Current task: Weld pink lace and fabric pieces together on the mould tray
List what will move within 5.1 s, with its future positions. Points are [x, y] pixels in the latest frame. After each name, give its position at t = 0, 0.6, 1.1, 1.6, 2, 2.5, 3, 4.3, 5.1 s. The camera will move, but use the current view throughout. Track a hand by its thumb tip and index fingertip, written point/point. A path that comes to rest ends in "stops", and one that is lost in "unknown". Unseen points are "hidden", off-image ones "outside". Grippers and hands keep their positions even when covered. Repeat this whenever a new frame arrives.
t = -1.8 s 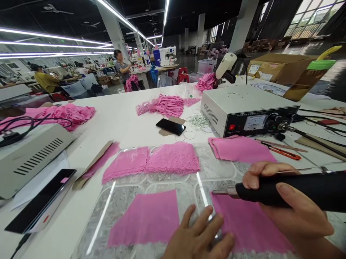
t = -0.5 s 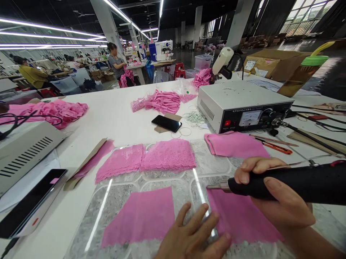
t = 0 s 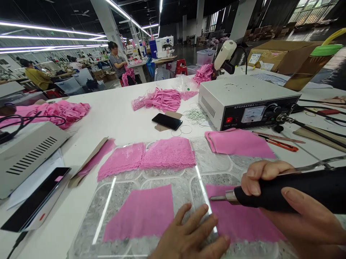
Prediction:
black handheld ultrasonic welder: [289, 194] [295, 203] [295, 205] [338, 192] outside outside [334, 189] outside outside
left hand: [218, 245]/[226, 238] [221, 257]/[228, 248] [221, 253]/[228, 248] [225, 255]/[217, 208] [226, 236]/[223, 204] [215, 213]/[221, 195] [226, 225]/[225, 196] [216, 217]/[224, 195] [227, 211]/[232, 201]
right hand: [283, 186]/[272, 182] [297, 197]/[281, 195] [296, 202]/[278, 199] [332, 180]/[331, 178] [330, 179]/[315, 174] outside [329, 181]/[320, 175] outside/[335, 172] outside

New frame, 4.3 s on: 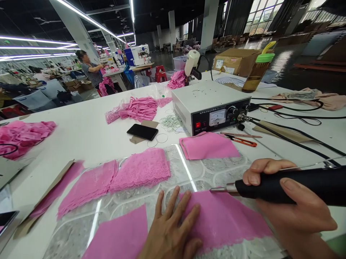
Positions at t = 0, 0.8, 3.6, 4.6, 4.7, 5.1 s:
black handheld ultrasonic welder: [289, 187] [322, 195] [323, 190] hidden hidden [333, 218]
left hand: [194, 233]/[199, 206] [198, 227]/[204, 214] [226, 208]/[225, 198] [214, 188]/[221, 192] stops
right hand: [280, 178]/[273, 174] [334, 192]/[324, 179] [325, 181]/[311, 174] unknown

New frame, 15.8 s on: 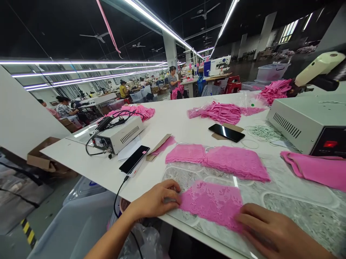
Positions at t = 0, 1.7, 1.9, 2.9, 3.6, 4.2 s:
pink fabric and lace panel: [212, 204] [212, 202] [211, 192] [220, 156] hidden hidden
pink fabric and lace panel: hidden hidden [212, 198] [220, 160] hidden hidden
pink lace piece: hidden hidden hidden hidden [223, 150] [208, 195]
left hand: [181, 205]/[183, 206] [181, 208]/[187, 207] [180, 191]/[182, 195] [209, 161]/[209, 157] [211, 149]/[211, 153] [191, 176]/[194, 179]

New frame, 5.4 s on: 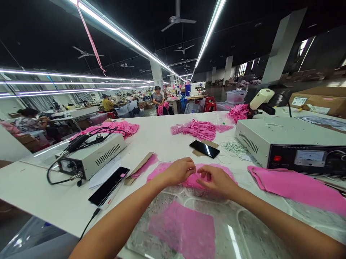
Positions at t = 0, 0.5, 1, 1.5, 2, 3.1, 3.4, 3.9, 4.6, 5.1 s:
pink lace piece: [198, 171] [241, 171] [334, 242] outside outside outside outside outside hidden hidden
plain pink fabric piece: hidden hidden hidden hidden [281, 178] [277, 177] [284, 178] [303, 242] [311, 248] [328, 256]
left hand: [198, 172]/[198, 167] [238, 181]/[230, 176] [264, 243]/[269, 250] [269, 187]/[267, 181] [273, 183]/[270, 177] [269, 172]/[265, 167] [256, 176]/[253, 179] [273, 245]/outside [270, 250]/outside outside
right hand: [196, 177]/[198, 175] [234, 162]/[234, 163] outside/[328, 234] [300, 198]/[298, 197] [276, 187]/[275, 182] [279, 182]/[281, 181] [303, 197]/[290, 195] outside outside outside

